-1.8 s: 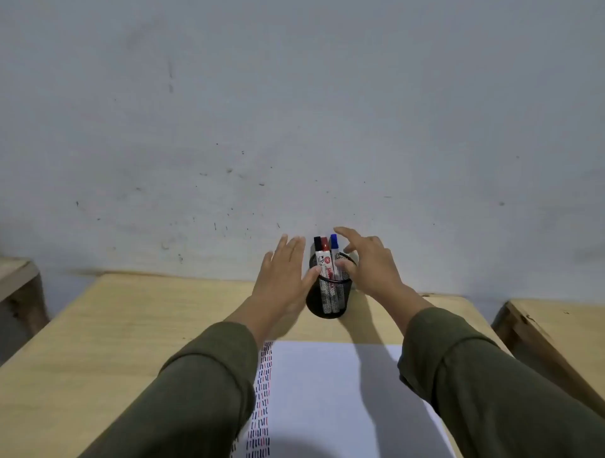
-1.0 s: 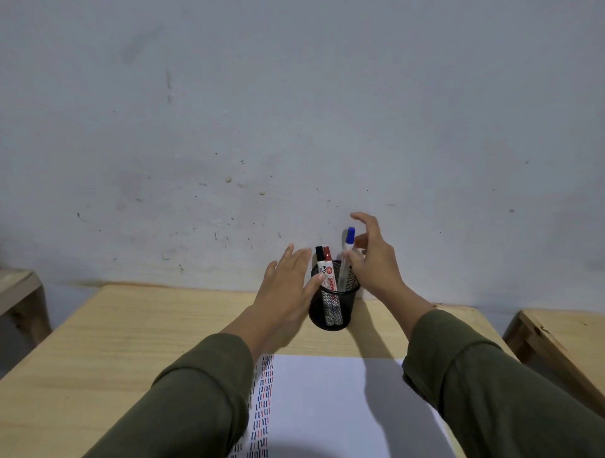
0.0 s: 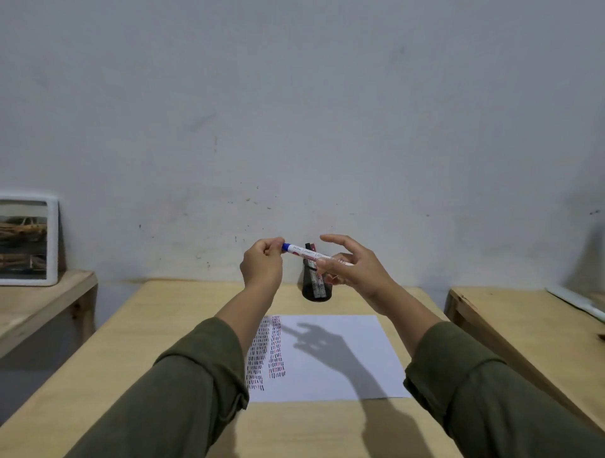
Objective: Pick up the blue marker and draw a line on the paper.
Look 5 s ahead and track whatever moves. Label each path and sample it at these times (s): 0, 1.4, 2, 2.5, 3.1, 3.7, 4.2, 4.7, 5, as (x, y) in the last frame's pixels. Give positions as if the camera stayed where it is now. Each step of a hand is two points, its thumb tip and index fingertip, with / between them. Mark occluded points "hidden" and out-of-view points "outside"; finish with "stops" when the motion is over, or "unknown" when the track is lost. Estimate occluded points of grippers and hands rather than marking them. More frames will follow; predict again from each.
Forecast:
blue marker: (317, 257) (314, 324) (308, 375) (304, 378) (305, 379) (305, 349) (302, 328) (308, 323) (302, 308)
blue marker cap: (285, 247) (233, 314) (236, 365) (239, 366) (239, 366) (238, 326) (256, 311) (269, 310) (265, 291)
left hand: (276, 235)/(282, 241) (236, 305)/(234, 313) (249, 365)/(240, 363) (253, 369)/(231, 352) (251, 369)/(229, 353) (233, 314)/(235, 317) (251, 298)/(253, 308) (269, 302)/(267, 306) (264, 280)/(264, 282)
right hand: (317, 262)/(317, 239) (294, 319)/(290, 322) (287, 372)/(282, 371) (282, 377)/(280, 378) (281, 380)/(280, 381) (284, 340)/(279, 338) (279, 315)/(272, 313) (285, 310)/(279, 313) (291, 307)/(289, 288)

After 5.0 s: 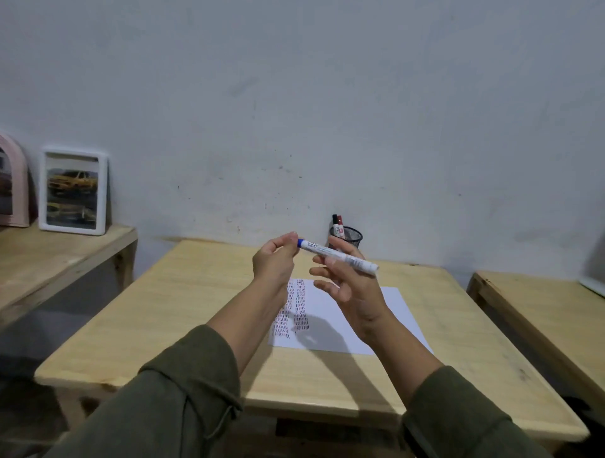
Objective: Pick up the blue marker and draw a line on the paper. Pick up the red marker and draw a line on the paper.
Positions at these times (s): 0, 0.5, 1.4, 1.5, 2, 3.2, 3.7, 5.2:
blue marker: (336, 256) (354, 222) (352, 235) stops
red marker: (341, 229) (341, 229) (341, 229) (341, 229) (341, 236) (361, 236) (347, 256) (344, 315)
blue marker cap: (299, 243) (352, 187) (353, 213) (353, 215) (350, 219) stops
red marker cap: (339, 219) (339, 219) (339, 219) (339, 219) (338, 219) (345, 209) (318, 242) hidden
left hand: (297, 236)/(298, 236) (347, 184)/(342, 184) (340, 234)/(332, 224) (340, 234)/(332, 224) (340, 235)/(332, 225) (341, 203)/(351, 199) (309, 234)/(317, 236) (272, 300)/(270, 300)
right hand: (324, 257)/(323, 241) (352, 220)/(359, 199) (350, 234)/(351, 206) (349, 236)/(351, 208) (344, 220)/(338, 208) (347, 215)/(355, 204) (366, 255)/(345, 249) (323, 306)/(321, 300)

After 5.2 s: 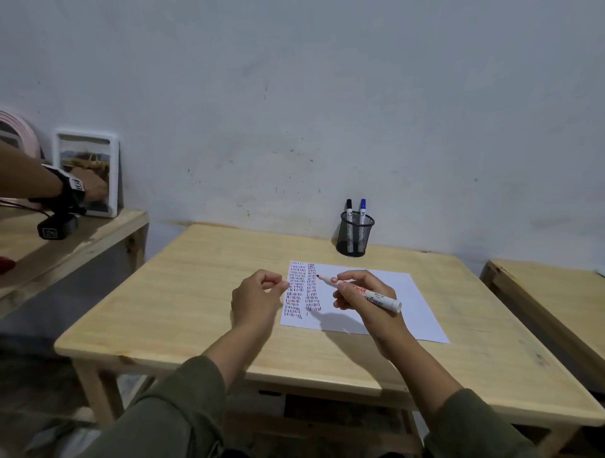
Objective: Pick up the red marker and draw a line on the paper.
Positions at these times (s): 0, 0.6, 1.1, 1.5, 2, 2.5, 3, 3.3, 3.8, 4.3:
red marker: (360, 293) (358, 294) (349, 306) (347, 308) (347, 308) (352, 303) (350, 278) (356, 274) (359, 276) (353, 246)
red marker cap: hidden (266, 292) (272, 294) (272, 294) (272, 294) (282, 279) (294, 262) (305, 262) (318, 262) (323, 225)
left hand: (286, 279)/(284, 279) (281, 292)/(269, 279) (285, 309)/(248, 287) (285, 310)/(247, 288) (285, 310)/(248, 288) (274, 298)/(277, 278) (288, 257)/(293, 251) (299, 255)/(304, 248) (318, 254)/(319, 253) (317, 222)/(319, 218)
right hand: (338, 284)/(336, 278) (339, 285)/(333, 284) (334, 306)/(324, 307) (330, 307)/(322, 309) (326, 309)/(322, 311) (334, 299)/(325, 301) (331, 273)/(318, 269) (336, 269)/(325, 264) (338, 267)/(326, 262) (369, 241)/(344, 240)

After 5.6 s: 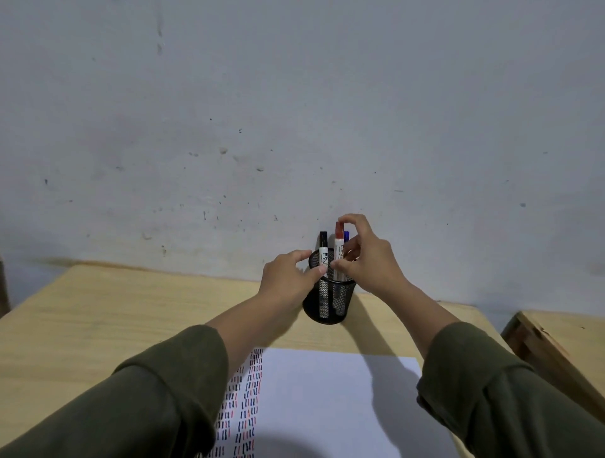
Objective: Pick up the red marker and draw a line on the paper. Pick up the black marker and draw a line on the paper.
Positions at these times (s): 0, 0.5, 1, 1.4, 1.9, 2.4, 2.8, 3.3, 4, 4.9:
red marker: (338, 263) (333, 277) stops
black marker: (323, 272) (324, 272) (328, 265) (358, 274) (313, 456) outside outside outside outside outside
red marker cap: (339, 230) (331, 241) stops
black marker cap: (323, 239) (323, 238) (335, 235) (336, 210) (223, 418) outside outside outside (225, 457) (155, 418)
left hand: (325, 263)/(310, 247) (323, 264)/(310, 248) (318, 253)/(308, 245) (311, 214)/(325, 206) (229, 367)/(243, 391) outside outside outside (224, 406)/(232, 453) (166, 418)/(164, 400)
right hand: (332, 262)/(337, 223) (332, 242)/(323, 221) (330, 244)/(336, 222) (341, 228)/(362, 198) outside/(312, 431) outside outside outside outside outside

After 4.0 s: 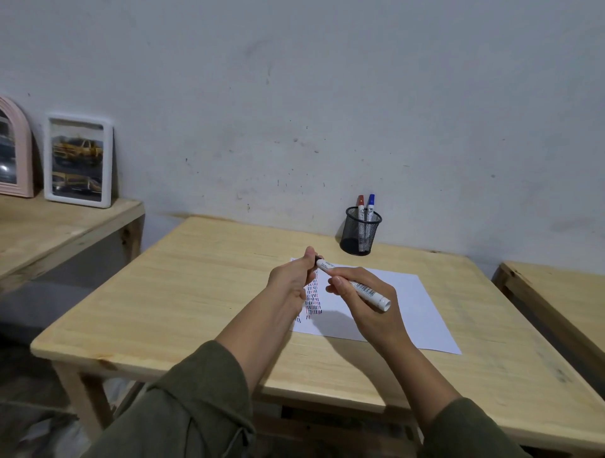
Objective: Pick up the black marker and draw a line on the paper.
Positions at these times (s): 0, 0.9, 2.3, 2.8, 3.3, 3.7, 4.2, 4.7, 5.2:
black marker: (351, 284) (362, 290) (353, 303) (351, 305) (355, 302) (359, 291) (355, 270) (365, 270) (379, 271)
black marker cap: (316, 262) (266, 275) (260, 278) (260, 278) (260, 278) (261, 272) (278, 257) (312, 251) (331, 256)
left hand: (313, 246)/(319, 259) (271, 276)/(268, 270) (294, 311)/(252, 277) (294, 311)/(252, 277) (292, 310)/(252, 279) (257, 268)/(256, 249) (270, 250)/(278, 249) (306, 246)/(314, 243) (329, 246)/(331, 250)
right hand: (336, 279)/(330, 271) (343, 284)/(341, 284) (333, 305)/(326, 307) (331, 306)/(324, 308) (334, 302)/(327, 301) (335, 287)/(328, 278) (331, 268)/(324, 258) (335, 265)/(328, 253) (347, 264)/(339, 257)

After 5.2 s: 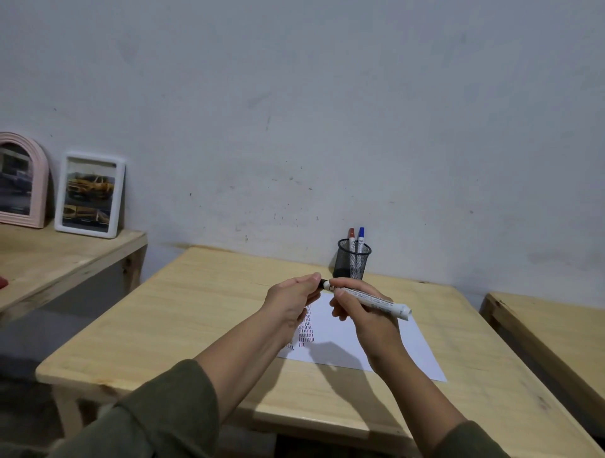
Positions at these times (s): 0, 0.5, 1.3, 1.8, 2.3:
black marker: (364, 298) (352, 279) (359, 220) (348, 244) (346, 249)
black marker cap: (321, 284) (327, 246) (367, 200) (350, 223) (345, 229)
left hand: (320, 275)/(322, 279) (322, 241)/(331, 238) (346, 236)/(336, 232) (346, 248)/(337, 241) (347, 248)/(340, 240)
right hand: (336, 292)/(327, 285) (360, 267)/(342, 268) (358, 221)/(364, 190) (347, 242)/(345, 216) (347, 242)/(348, 218)

